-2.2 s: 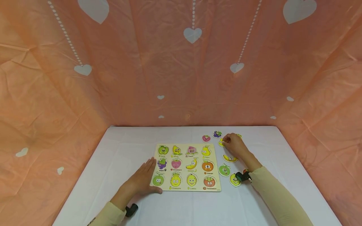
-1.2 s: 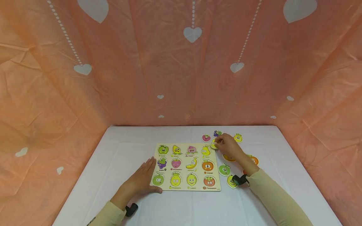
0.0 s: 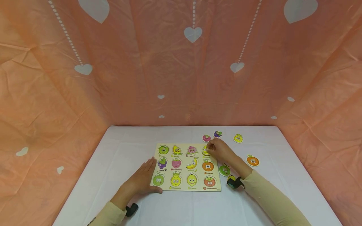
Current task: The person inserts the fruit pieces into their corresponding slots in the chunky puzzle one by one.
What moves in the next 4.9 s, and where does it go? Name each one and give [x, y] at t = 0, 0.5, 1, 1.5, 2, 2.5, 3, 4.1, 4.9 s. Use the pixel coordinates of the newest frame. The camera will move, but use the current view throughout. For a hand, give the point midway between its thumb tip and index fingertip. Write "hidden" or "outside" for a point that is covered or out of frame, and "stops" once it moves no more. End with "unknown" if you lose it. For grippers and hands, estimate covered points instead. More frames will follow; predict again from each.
right hand: [205, 151] [204, 152] [204, 152] [205, 149] [212, 139] [215, 134] [215, 134] [215, 134] [210, 135]

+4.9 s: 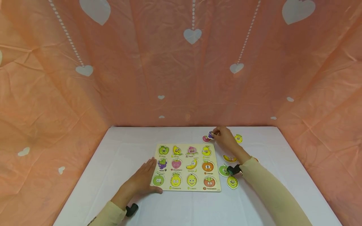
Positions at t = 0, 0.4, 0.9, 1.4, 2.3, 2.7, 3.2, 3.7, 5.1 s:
purple grapes puzzle piece: [212, 135] [207, 137] [201, 140] [194, 145] [180, 154] [174, 157] [169, 160] [165, 162] [162, 163]
right hand: [210, 135] [206, 137] [199, 141] [192, 145] [177, 155] [171, 157] [166, 159] [163, 161] [159, 163]

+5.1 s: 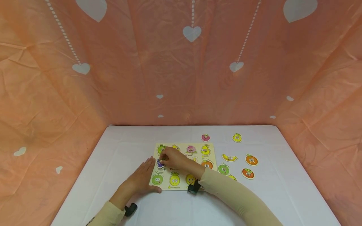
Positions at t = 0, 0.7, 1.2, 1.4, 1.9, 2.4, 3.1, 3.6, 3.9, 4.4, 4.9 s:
right hand: [158, 162] [158, 162] [158, 162] [160, 162] [166, 156] [176, 149] [190, 141] [196, 138] [200, 136] [203, 136] [203, 137]

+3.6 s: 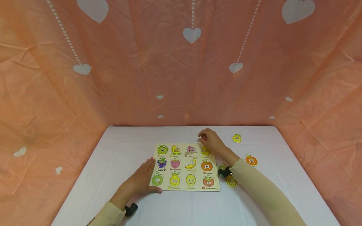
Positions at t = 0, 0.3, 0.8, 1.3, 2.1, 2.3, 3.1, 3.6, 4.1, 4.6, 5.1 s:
pink strawberry puzzle piece: [205, 138] [205, 138] [205, 138] [205, 139] [205, 139] [206, 139] [201, 139] [197, 141] [191, 145] [186, 150] [182, 157]
right hand: [196, 139] [199, 137] [203, 136] [203, 138] [203, 139] [203, 138] [200, 138] [195, 141] [189, 146] [184, 150] [179, 157]

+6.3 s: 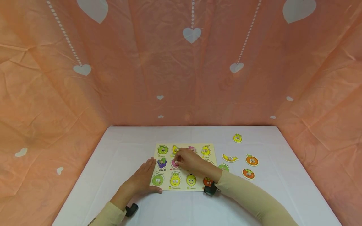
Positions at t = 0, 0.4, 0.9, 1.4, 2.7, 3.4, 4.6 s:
right hand: [173, 163] [173, 164] [173, 164] [176, 163] [209, 153] [227, 155] [228, 160]

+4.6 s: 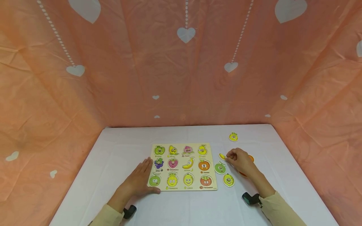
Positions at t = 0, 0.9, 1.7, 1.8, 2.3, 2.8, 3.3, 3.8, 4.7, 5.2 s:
yellow banana puzzle piece: [226, 158] [225, 157] [219, 157] [218, 157] [210, 159] [201, 162] [194, 164] [189, 165] stops
right hand: [224, 159] [224, 159] [219, 157] [217, 157] [208, 158] [200, 161] [194, 163] [189, 165] stops

